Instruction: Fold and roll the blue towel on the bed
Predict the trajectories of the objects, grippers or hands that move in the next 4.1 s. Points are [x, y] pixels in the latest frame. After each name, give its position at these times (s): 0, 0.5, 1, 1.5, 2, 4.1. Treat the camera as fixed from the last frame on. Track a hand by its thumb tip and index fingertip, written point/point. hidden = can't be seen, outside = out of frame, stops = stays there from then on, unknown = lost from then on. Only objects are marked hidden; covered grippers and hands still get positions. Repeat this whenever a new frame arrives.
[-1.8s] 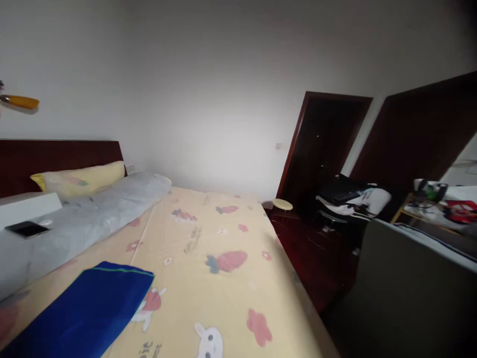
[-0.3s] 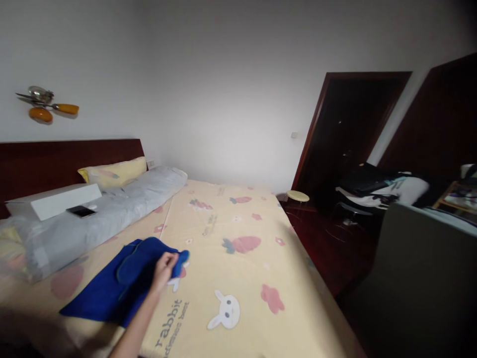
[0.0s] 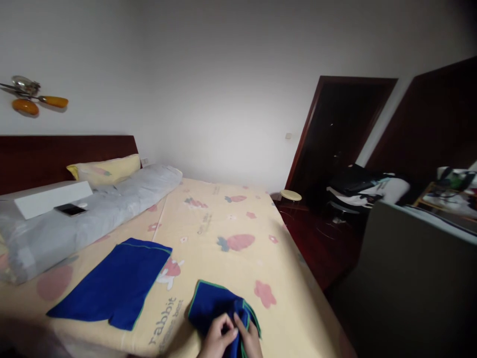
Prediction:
blue towel with green trim: [221, 311] [212, 317] [213, 322] [229, 324] [235, 321] [234, 237]
left hand: [236, 324]/[230, 329] [230, 316]/[221, 328] [225, 326]/[219, 340] [202, 304]/[200, 300] [227, 309]/[224, 311] unknown
right hand: [240, 316]/[235, 316] [226, 330]/[219, 328] [226, 339]/[232, 348] [270, 321]/[269, 332] [277, 305]/[275, 313] [313, 223]/[310, 224]

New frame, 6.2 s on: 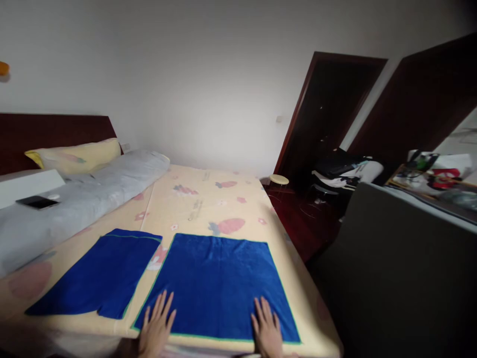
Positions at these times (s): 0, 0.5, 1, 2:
left hand: [173, 314]/[172, 296] [211, 297]/[218, 281] [196, 278]/[201, 264] [212, 245]/[213, 237]
right hand: [254, 318]/[254, 302] [216, 301]/[215, 284] [243, 285]/[245, 271] [231, 251]/[231, 242]

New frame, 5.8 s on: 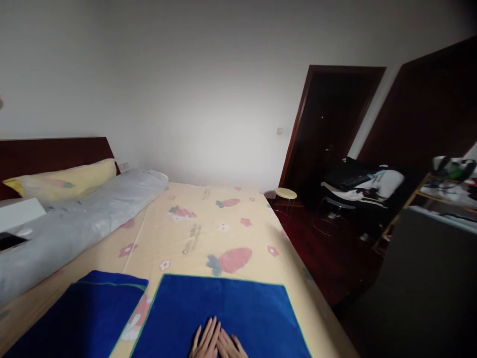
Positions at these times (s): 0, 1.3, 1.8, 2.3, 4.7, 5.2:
blue towel with green trim: [221, 323] [221, 323] [219, 323] [247, 321] outside outside
left hand: [210, 345]/[221, 325] [222, 282]/[227, 278] [227, 277]/[224, 273] [190, 243]/[189, 247] outside outside

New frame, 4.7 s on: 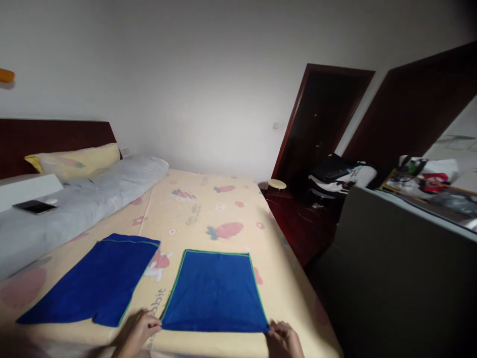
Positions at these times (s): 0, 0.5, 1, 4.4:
left hand: [164, 327]/[161, 327] [206, 327]/[215, 306] [187, 316]/[191, 296] [157, 330]/[165, 323]
right hand: [268, 329]/[271, 336] [218, 325]/[216, 308] unknown

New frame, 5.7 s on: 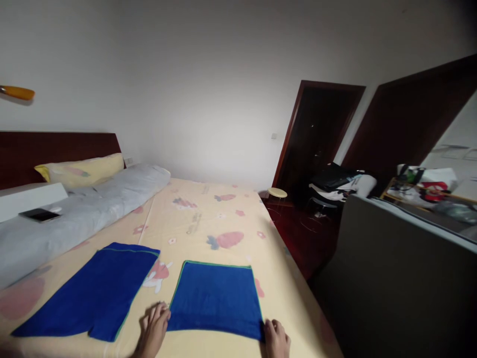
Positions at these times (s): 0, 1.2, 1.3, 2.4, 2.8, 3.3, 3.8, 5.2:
left hand: [161, 320]/[170, 312] [209, 333]/[214, 319] [209, 332]/[213, 318] [169, 337]/[176, 316] [160, 333]/[177, 313] [158, 331]/[174, 317] unknown
right hand: [265, 332]/[263, 323] [220, 332]/[216, 325] [220, 331]/[216, 326] [254, 345]/[252, 325] [261, 341]/[252, 322] [261, 342]/[254, 326] [265, 336]/[259, 335] [220, 338]/[215, 318]

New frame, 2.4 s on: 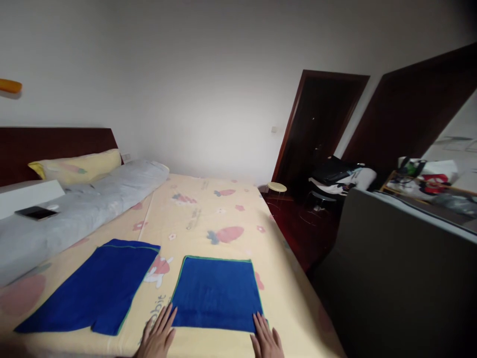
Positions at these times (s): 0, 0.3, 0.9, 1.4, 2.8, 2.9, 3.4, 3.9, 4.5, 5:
blue towel with green trim: [217, 293] [217, 293] [216, 294] [215, 300] [215, 298] [215, 298] [216, 297] [215, 304] [215, 301] [215, 300]
left hand: [171, 331]/[177, 310] [162, 327]/[178, 307] [160, 324]/[176, 311] unknown
right hand: [255, 336]/[252, 317] [261, 332]/[252, 314] [261, 333]/[254, 318] [265, 328]/[260, 327] [221, 330]/[216, 312] [227, 330]/[221, 312] [255, 328]/[249, 312] [263, 327]/[259, 325] [220, 326]/[217, 308] [254, 328]/[249, 307]

